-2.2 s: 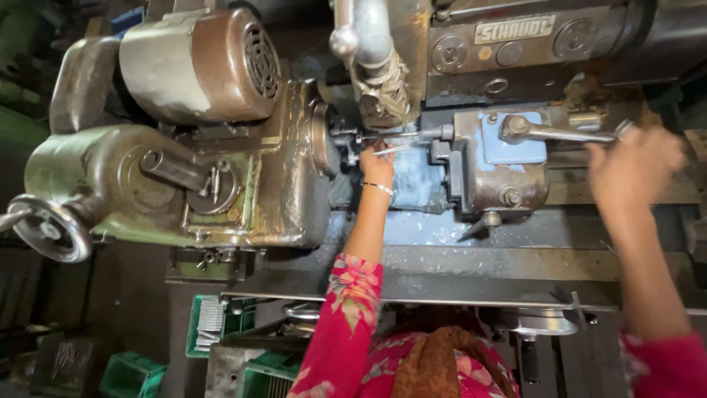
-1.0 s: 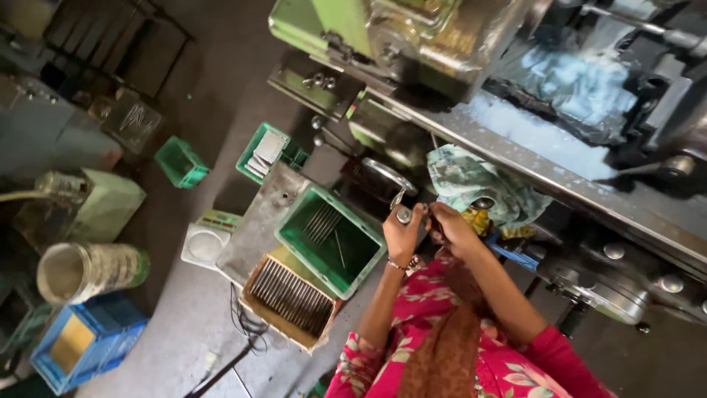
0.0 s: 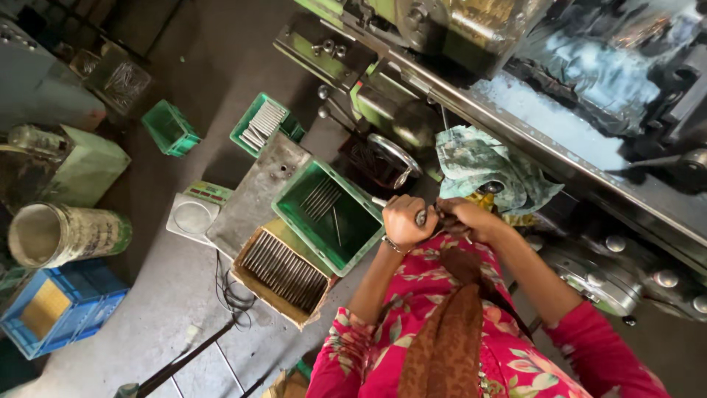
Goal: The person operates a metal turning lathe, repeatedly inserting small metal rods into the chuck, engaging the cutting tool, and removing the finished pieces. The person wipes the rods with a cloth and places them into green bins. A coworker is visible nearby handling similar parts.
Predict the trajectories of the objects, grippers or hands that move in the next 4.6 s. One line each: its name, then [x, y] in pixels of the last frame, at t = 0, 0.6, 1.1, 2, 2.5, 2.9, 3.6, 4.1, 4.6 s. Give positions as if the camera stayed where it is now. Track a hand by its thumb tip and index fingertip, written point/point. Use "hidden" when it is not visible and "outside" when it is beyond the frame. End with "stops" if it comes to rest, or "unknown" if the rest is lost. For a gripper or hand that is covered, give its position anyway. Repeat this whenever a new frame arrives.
steel rod: [421, 218] [388, 193] [366, 212] [342, 233] stops
steel rod: hidden hidden hidden hidden [296, 257] [424, 189] [428, 204] [448, 234] [422, 221]
small metal drive clamp: [422, 218] [390, 186] [453, 201] [471, 229] [441, 236] [439, 180] [435, 203] [462, 229] [424, 211]
thin steel key wrench: [441, 213] [415, 184] [462, 202] [483, 228] [470, 205] [457, 182] [454, 210] [449, 216] [443, 222]
left hand: [430, 205]/[419, 214] [396, 184]/[399, 196] [364, 210]/[358, 205] [310, 257]/[311, 253] [304, 258]/[302, 257] [430, 188]/[431, 186] [429, 206]/[437, 198] [451, 240]/[444, 219] [408, 214]/[433, 215]
right hand: [436, 197]/[437, 212] [419, 193]/[420, 202] [457, 203]/[459, 201] [484, 228]/[487, 228] [450, 235]/[450, 231] [458, 188]/[461, 190] [459, 214]/[459, 212] [482, 222]/[484, 231] [451, 221]/[453, 220]

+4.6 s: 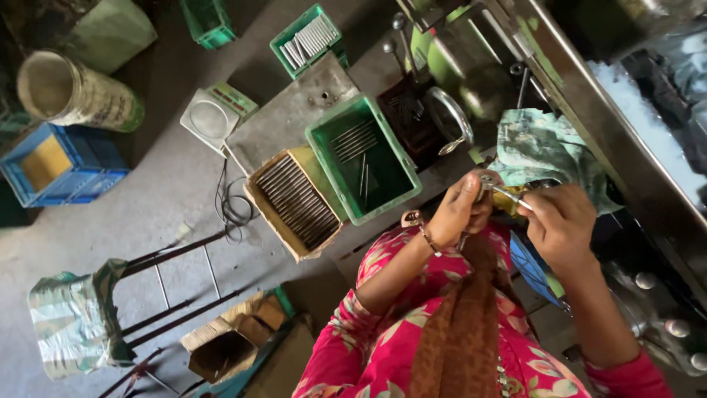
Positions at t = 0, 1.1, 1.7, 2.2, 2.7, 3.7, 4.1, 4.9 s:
steel rod: [483, 190] [538, 189] [559, 232] [585, 183] [629, 231] outside outside outside
small metal drive clamp: [488, 180] [562, 184] [610, 196] [630, 163] outside outside outside outside
thin steel key wrench: [513, 198] [577, 210] [606, 238] [632, 204] outside outside hidden hidden
left hand: [471, 178]/[496, 188] [548, 192]/[530, 204] [565, 189]/[547, 208] [581, 168]/[561, 190] [666, 170]/[636, 189] outside outside outside
right hand: [521, 200]/[528, 198] [568, 215]/[600, 219] [622, 271]/[659, 212] outside [706, 205]/outside outside outside outside

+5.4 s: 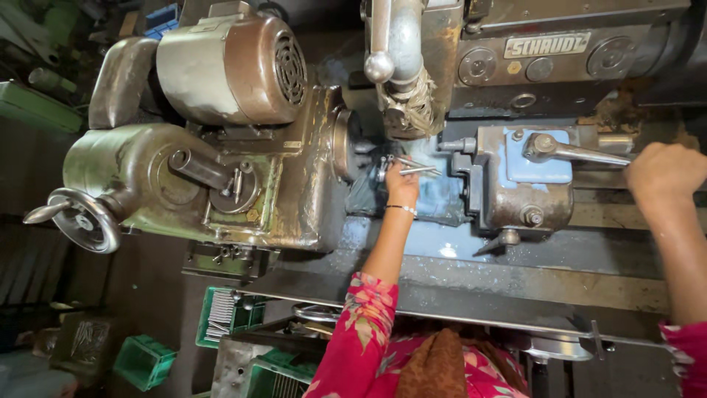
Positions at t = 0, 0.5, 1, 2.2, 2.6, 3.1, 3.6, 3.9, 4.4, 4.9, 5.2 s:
steel rod: outside outside outside outside outside outside outside outside outside outside [317, 387]
steel rod: [415, 170] [404, 161] [404, 158] [403, 173] [379, 215] [278, 386] [293, 397] outside outside outside outside
steel rod: [415, 165] [410, 154] [407, 147] [412, 145] [412, 145] [412, 145] hidden hidden hidden hidden hidden
small metal drive clamp: [382, 174] [375, 172] [371, 171] [375, 173] [365, 194] [275, 387] outside outside outside outside [364, 396]
thin steel key wrench: hidden hidden hidden hidden hidden hidden [335, 362] [334, 377] [340, 383] [346, 388] [421, 370]
left hand: [397, 154]/[396, 152] [391, 150]/[385, 147] [386, 150]/[385, 147] [376, 151]/[377, 151] [386, 179]/[381, 178] [287, 365]/[277, 364] [320, 363]/[321, 369] [318, 379]/[312, 392] [323, 387]/outside [326, 389]/outside [300, 393]/[290, 389]
right hand: [645, 160]/[656, 167] [655, 162]/[662, 173] [628, 178]/[644, 182] outside [522, 306]/[529, 298] [460, 333]/[460, 321] [345, 357]/[342, 365] [340, 369]/[337, 380] [340, 369]/[351, 388] [344, 389]/[345, 382] [415, 372]/[421, 370]

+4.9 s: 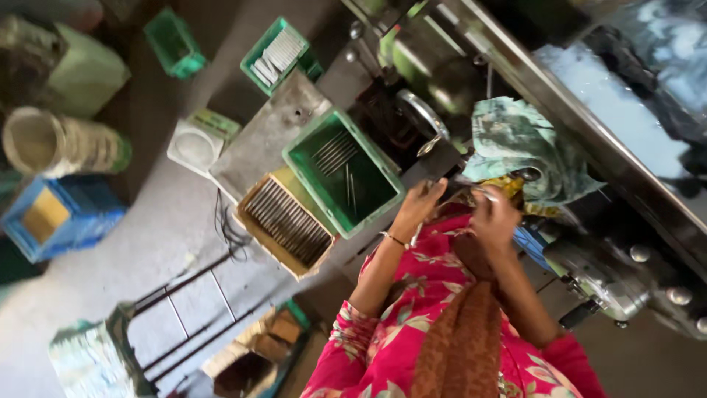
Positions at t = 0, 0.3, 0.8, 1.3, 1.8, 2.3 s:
steel rod: [352, 192] [351, 179] [350, 157] [338, 144] [329, 152] [329, 152]
steel rod: [418, 230] [351, 168] [352, 155] [341, 146] [332, 155] [332, 155]
small metal drive clamp: [460, 182] [531, 217] [513, 227] [518, 220] [512, 218] [506, 225]
thin steel key wrench: [484, 193] [551, 228] [530, 234] [538, 224] [531, 222] hidden
steel rod: [348, 186] [348, 186] [345, 150] [335, 141] [325, 149] [325, 149]
left hand: [435, 182]/[429, 195] [357, 172]/[350, 163] [348, 159]/[343, 154] [351, 150]/[350, 140] [329, 173]/[321, 168] [306, 218]/[304, 202]
right hand: [480, 193]/[487, 188] [542, 226]/[547, 228] [524, 232]/[529, 232] [530, 224]/[535, 222] [526, 223]/[531, 221] [518, 223]/[524, 221]

